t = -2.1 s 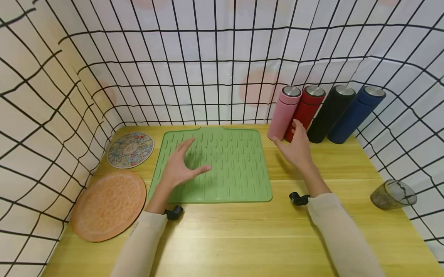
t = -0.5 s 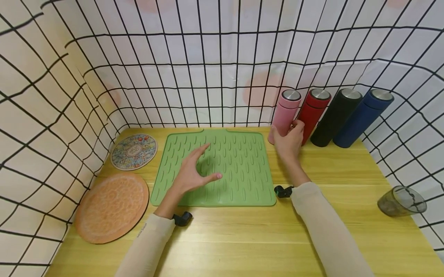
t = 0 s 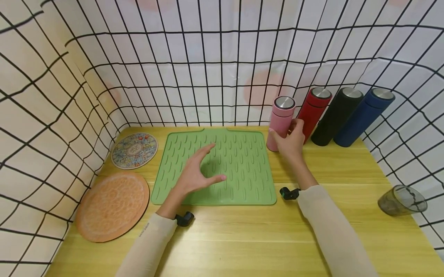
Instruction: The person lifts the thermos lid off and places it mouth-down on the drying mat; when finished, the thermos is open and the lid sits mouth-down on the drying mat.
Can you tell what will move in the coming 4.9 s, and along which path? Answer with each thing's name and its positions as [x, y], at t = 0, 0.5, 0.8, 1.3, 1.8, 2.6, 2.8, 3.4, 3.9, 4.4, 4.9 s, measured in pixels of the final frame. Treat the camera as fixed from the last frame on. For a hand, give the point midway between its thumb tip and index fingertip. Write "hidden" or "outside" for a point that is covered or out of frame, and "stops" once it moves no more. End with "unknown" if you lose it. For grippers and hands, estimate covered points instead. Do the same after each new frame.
pink thermos body: [279, 130] [270, 144] [259, 160] [252, 176] [252, 186] [245, 167] [254, 171] [249, 158] [253, 171] [253, 161] [256, 175]
pink thermos lid with steel top: [283, 106] [265, 117] [247, 136] [227, 159] [224, 167] [220, 157] [230, 161] [226, 146] [222, 162] [225, 150] [227, 169]
left hand: [224, 159] [229, 156] [233, 154] [241, 157] [241, 169] [237, 154] [237, 160] [230, 145] [231, 159] [231, 148] [233, 169]
right hand: [283, 124] [272, 135] [260, 153] [247, 173] [240, 183] [238, 169] [243, 173] [244, 159] [247, 170] [248, 162] [247, 174]

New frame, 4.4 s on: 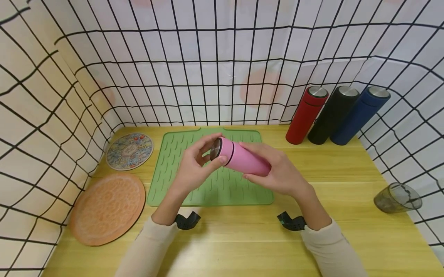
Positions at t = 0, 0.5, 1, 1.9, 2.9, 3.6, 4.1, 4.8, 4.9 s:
pink thermos body: [250, 161] [253, 176] [252, 162] [253, 163] [256, 168] [255, 167] [255, 165] [272, 143] [276, 139]
pink thermos lid with steel top: [221, 151] [224, 170] [225, 154] [225, 154] [225, 161] [225, 159] [227, 158] [218, 156] [216, 156]
left hand: [227, 148] [230, 170] [230, 154] [227, 151] [229, 158] [231, 157] [232, 158] [223, 155] [221, 155]
right hand: [245, 162] [244, 174] [245, 161] [244, 163] [246, 169] [246, 167] [246, 165] [271, 141] [277, 135]

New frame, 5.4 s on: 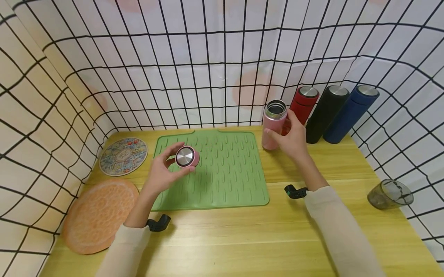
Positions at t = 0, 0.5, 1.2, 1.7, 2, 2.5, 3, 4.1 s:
pink thermos lid with steel top: [187, 157] [170, 155] [162, 163] stops
left hand: [193, 156] [177, 155] [168, 161] [168, 162] [168, 162] [170, 159] [173, 156] [188, 153]
right hand: [275, 119] [275, 111] [276, 109] [275, 111] [279, 113] [292, 117] [304, 117] [302, 115]

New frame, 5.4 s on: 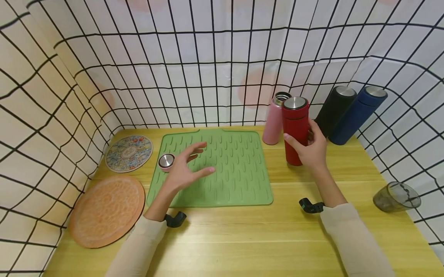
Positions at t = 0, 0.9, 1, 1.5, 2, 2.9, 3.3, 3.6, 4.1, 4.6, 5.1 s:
red thermos body: [296, 137] [258, 162] [256, 164] [251, 172] [250, 171] [252, 161] [251, 164] [253, 154] [255, 163] stops
red thermos lid with steel top: [296, 108] [240, 139] [237, 141] [226, 156] [225, 155] [224, 154] [223, 157] [222, 144] [226, 155] stops
left hand: [213, 155] [230, 148] [232, 148] [232, 155] [231, 153] [232, 153] [228, 156] [225, 140] [230, 154] stops
right hand: [296, 126] [254, 154] [252, 155] [244, 169] [243, 167] [244, 163] [243, 166] [243, 156] [247, 164] stops

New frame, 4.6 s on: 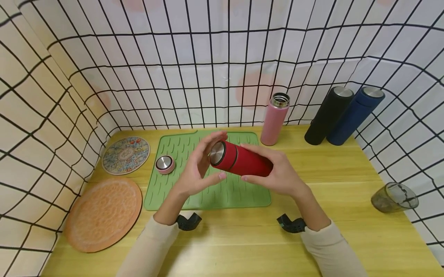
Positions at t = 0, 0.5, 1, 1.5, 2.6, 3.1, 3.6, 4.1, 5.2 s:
red thermos body: [253, 163] [252, 163] [253, 164] [255, 164] [258, 164] [259, 167] [258, 168] [253, 161] [301, 130]
red thermos lid with steel top: [222, 155] [222, 154] [224, 153] [224, 155] [226, 157] [227, 160] [226, 161] [220, 150] [191, 149]
left hand: [228, 151] [227, 152] [228, 153] [228, 154] [228, 155] [231, 158] [231, 157] [224, 150] [197, 149]
right hand: [245, 163] [245, 163] [247, 163] [247, 164] [250, 164] [250, 167] [249, 167] [249, 162] [306, 120]

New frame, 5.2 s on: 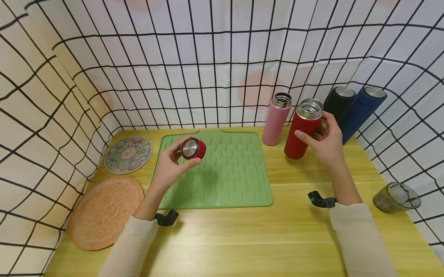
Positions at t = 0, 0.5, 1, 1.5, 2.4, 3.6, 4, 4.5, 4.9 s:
red thermos body: [302, 129] [306, 121] [304, 119] [302, 117] stops
red thermos lid with steel top: [194, 148] [187, 154] [188, 157] [192, 162] stops
left hand: [199, 148] [193, 152] [193, 156] [196, 159] [197, 162] [200, 155] [202, 154] [207, 153] [211, 154]
right hand: [308, 120] [314, 111] [310, 109] [308, 107] [308, 110] [327, 117] [336, 119] [335, 117] [332, 115]

